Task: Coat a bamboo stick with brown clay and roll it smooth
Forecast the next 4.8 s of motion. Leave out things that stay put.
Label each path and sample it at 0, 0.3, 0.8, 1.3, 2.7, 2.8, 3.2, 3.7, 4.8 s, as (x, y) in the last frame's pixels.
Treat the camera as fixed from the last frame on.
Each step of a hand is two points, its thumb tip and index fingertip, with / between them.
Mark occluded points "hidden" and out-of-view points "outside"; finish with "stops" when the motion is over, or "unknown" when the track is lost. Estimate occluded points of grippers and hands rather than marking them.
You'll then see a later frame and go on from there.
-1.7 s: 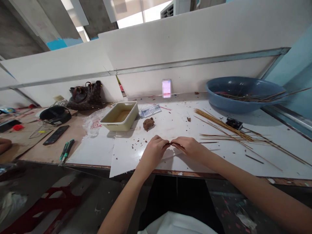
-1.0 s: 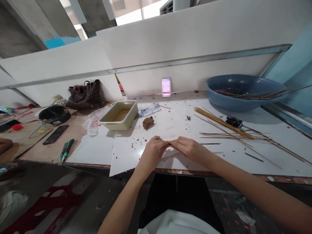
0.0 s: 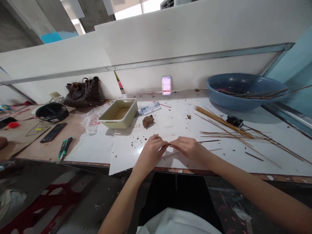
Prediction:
left hand: (169, 145)/(172, 146) (164, 144)/(165, 140) (163, 145)/(164, 145) (164, 145)/(165, 145) (166, 147)/(171, 146) stops

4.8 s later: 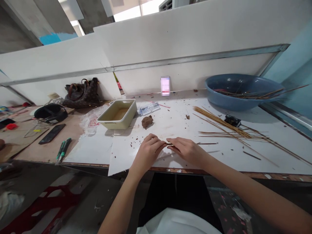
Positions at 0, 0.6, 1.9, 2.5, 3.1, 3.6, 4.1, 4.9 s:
bamboo stick coated with brown clay: (179, 144) (178, 144) (172, 142) (172, 143) (172, 143) (172, 144) (168, 144) (167, 143)
left hand: (166, 146)/(168, 145) (165, 146)/(166, 147) (165, 147)/(160, 137) (166, 150)/(160, 140) (164, 149)/(160, 140) (150, 147)/(154, 142) (154, 145)/(157, 146) (156, 145)/(159, 147)
right hand: (171, 148)/(165, 142) (171, 149)/(164, 146) (170, 153)/(172, 139) (171, 153)/(173, 139) (172, 152)/(173, 139) (173, 152)/(173, 139) (161, 144)/(159, 146) (160, 146)/(157, 148)

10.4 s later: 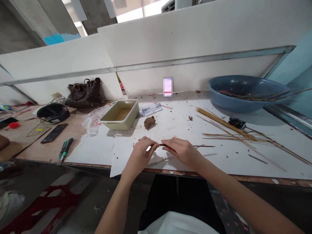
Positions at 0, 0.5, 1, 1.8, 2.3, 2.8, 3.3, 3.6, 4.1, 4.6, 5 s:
left hand: (158, 145)/(158, 149) (159, 144)/(159, 152) (159, 145)/(158, 153) (159, 143)/(157, 153) (159, 144)/(157, 153) (156, 144)/(157, 147) (161, 145)/(163, 144) (162, 146)/(165, 145) (161, 146)/(163, 146) stops

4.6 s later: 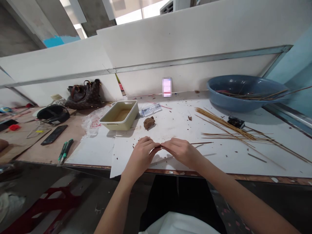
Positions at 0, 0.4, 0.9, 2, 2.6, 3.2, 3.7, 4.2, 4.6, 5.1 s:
left hand: (160, 147)/(163, 146) (159, 147)/(162, 146) (160, 146)/(163, 146) (159, 147)/(162, 145) (160, 147)/(162, 147) (160, 148)/(161, 148) (161, 149)/(161, 150) (161, 149)/(163, 148) (159, 149)/(161, 152) (158, 149)/(160, 150)

